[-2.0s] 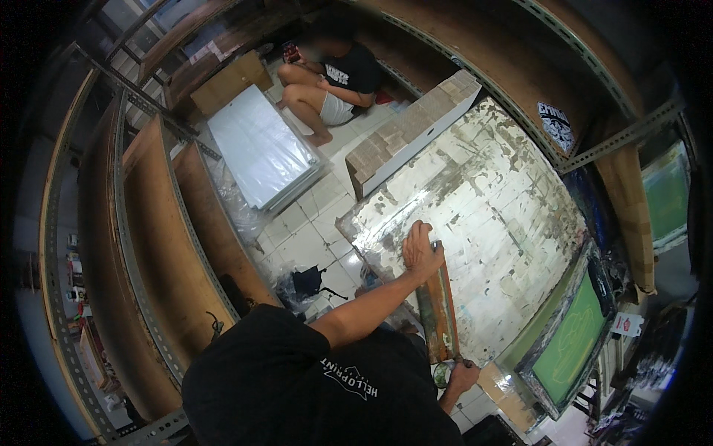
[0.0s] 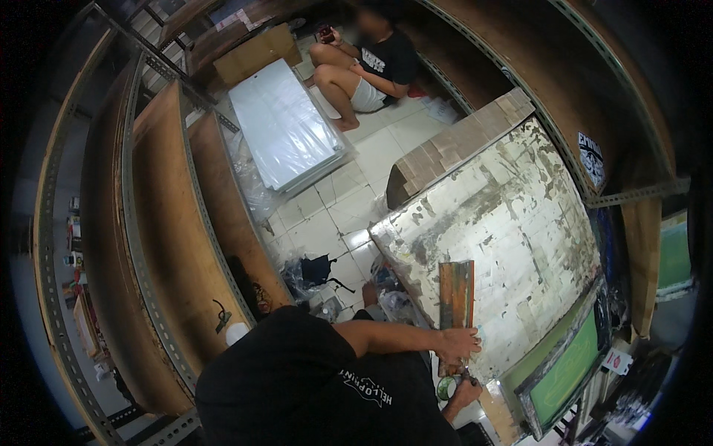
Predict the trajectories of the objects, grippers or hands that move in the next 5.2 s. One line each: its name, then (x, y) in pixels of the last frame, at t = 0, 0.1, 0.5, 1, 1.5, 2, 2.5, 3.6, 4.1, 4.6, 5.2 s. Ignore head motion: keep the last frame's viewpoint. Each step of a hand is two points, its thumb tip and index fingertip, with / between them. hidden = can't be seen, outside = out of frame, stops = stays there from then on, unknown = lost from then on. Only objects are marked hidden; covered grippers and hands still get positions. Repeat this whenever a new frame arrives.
wooden squeegee with orange blade: (456, 317) (456, 317) (456, 317) (458, 316) (456, 315) (457, 318) (455, 320) (465, 331) (531, 318) (456, 302) (464, 309)
roll of clear tape: (448, 388) (448, 388) (448, 388) (448, 387) (447, 385) (447, 385) (445, 384) (464, 389) (568, 377) (505, 252) (497, 281)
left hand: (456, 363)/(458, 358) (454, 366)/(457, 360) (457, 373)/(458, 367) (458, 372)/(461, 367) (460, 350)/(462, 342) (465, 307)/(466, 300) (462, 277)/(470, 264) (448, 352)/(488, 346) (515, 340)/(533, 324) (473, 271)/(464, 258) (471, 269)/(472, 247)
right hand: (467, 372)/(466, 379) (468, 374)/(467, 379) (468, 373)/(466, 380) (467, 373)/(465, 379) (465, 374)/(466, 377) (466, 373)/(465, 378) (464, 371)/(466, 374) (476, 382)/(479, 381) (549, 392)/(597, 369) (492, 264)/(514, 250) (485, 285)/(507, 276)

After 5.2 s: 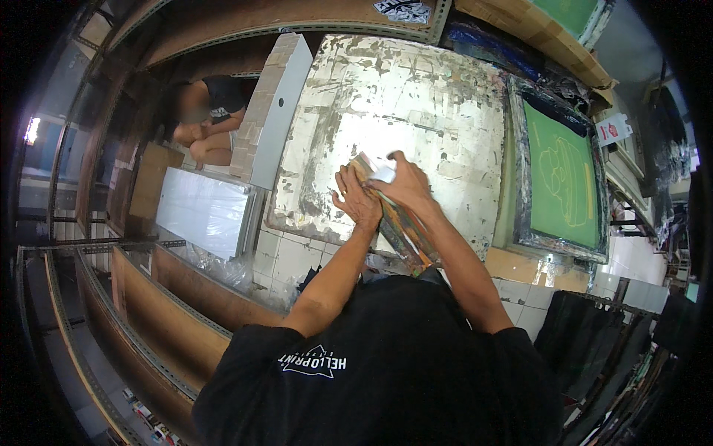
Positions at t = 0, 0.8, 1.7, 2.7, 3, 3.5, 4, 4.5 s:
roll of clear tape: (384, 172) (449, 271) (447, 287) stops
left hand: (367, 182)/(351, 168) (365, 183)/(352, 163) (363, 183)/(365, 160) (362, 184)/(366, 161) (363, 184)/(366, 161) (366, 184)/(376, 171) stops
right hand: (374, 184)/(393, 160) (447, 265)/(457, 250) (451, 275)/(454, 271) (446, 269)/(450, 272) (444, 269)/(452, 272) (445, 269)/(452, 266) stops

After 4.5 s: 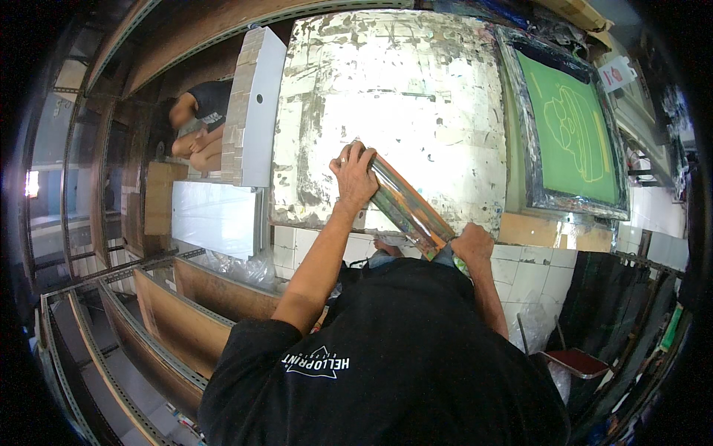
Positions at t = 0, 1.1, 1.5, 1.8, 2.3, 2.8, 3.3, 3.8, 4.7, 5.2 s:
roll of clear tape: (461, 262) (476, 273) (474, 278) (472, 275) (468, 276) (463, 273) (463, 271) (459, 263) stops
left hand: (370, 171)/(371, 153) (377, 188)/(364, 144) (378, 186)/(364, 144) (378, 187)/(366, 148) (374, 187)/(356, 138) (373, 187)/(358, 141) (373, 186)/(358, 143) (371, 185)/(371, 155) (439, 240)/(446, 223) (385, 177)/(382, 164)
right hand: (461, 241)/(468, 237) (477, 246)/(484, 251) (475, 251)/(481, 256) (471, 250)/(477, 254) (468, 249)/(475, 254) (465, 246)/(471, 251) (462, 245)/(470, 251) (461, 241)/(468, 240) stops

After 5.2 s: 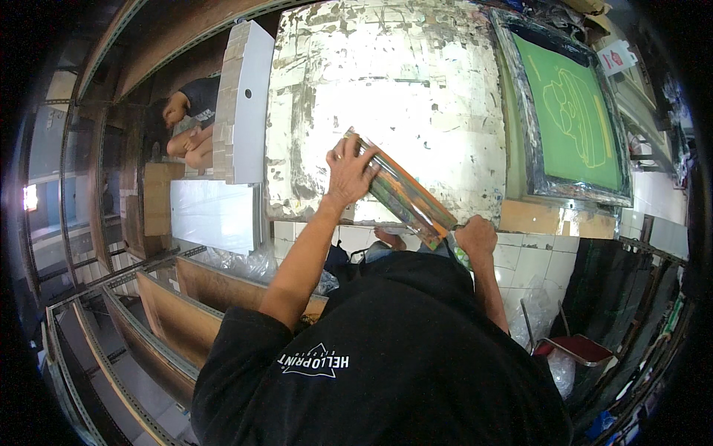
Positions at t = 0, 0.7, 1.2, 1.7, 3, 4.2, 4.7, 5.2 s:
wooden squeegee with orange blade: (400, 193) (401, 193) (402, 197) (392, 190) (261, 427) (324, 158) (405, 116) (463, 98)
roll of clear tape: (461, 254) (463, 254) (461, 254) (460, 254) (564, 405) (474, 177) stops
left hand: (381, 166)/(378, 153) (353, 135)/(338, 130) (351, 132)/(340, 125) (438, 202)/(441, 199) outside (411, 116)/(382, 101) (381, 50)/(365, 51) outside
right hand: (462, 228)/(472, 228) (463, 230)/(472, 230) (462, 231)/(470, 231) (460, 231)/(468, 231) (524, 404)/(529, 436) (408, 137)/(447, 65) (443, 150)/(421, 111) (460, 150)/(466, 132)

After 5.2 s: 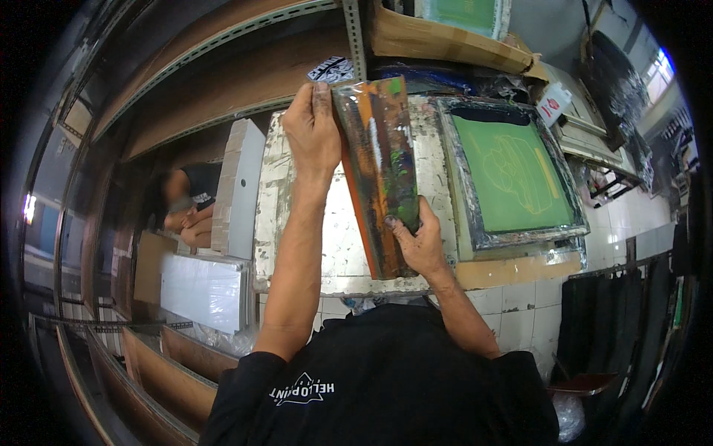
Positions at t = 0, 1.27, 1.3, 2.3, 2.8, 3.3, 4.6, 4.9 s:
wooden squeegee with orange blade: (381, 178) (523, 125) (520, 125) (501, 119) (420, 169) (371, 178) (470, 119) (474, 130)
left hand: (321, 83)/(330, 98) (370, 272)/(361, 245) (369, 273)/(360, 245) (371, 253)/(359, 239) (357, 101)/(361, 106) (313, 104)/(322, 115) (410, 182)/(407, 182) (405, 189)/(399, 192)
right hand: (391, 218)/(395, 205) (541, 131)/(535, 119) (539, 131)/(533, 119) (517, 119)/(515, 105) (443, 186)/(440, 175) (392, 203)/(391, 189) (479, 126)/(481, 120) (483, 134)/(486, 128)

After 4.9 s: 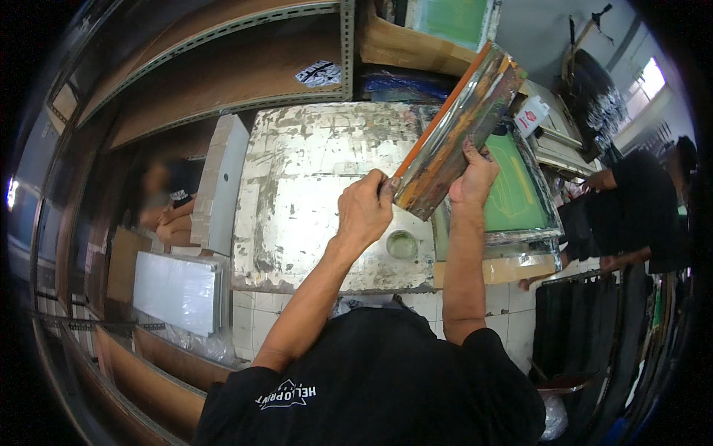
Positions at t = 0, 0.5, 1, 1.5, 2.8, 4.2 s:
wooden squeegee with orange blade: (458, 132) (453, 137) (414, 153) (386, 172) (324, 254) (337, 229)
roll of clear tape: (402, 245) (402, 245) (402, 245) hidden (402, 241) (480, 312)
left hand: (391, 184)/(385, 187) (379, 193)/(374, 197) (372, 208)/(367, 217) (353, 219)/(350, 215) (372, 234)/(368, 230) (207, 373)/(190, 373)
right hand: (466, 136)/(469, 131) (464, 145)/(465, 137) (430, 150)/(421, 142) (395, 158)/(381, 155) (411, 251)/(413, 245) (481, 369)/(493, 359)

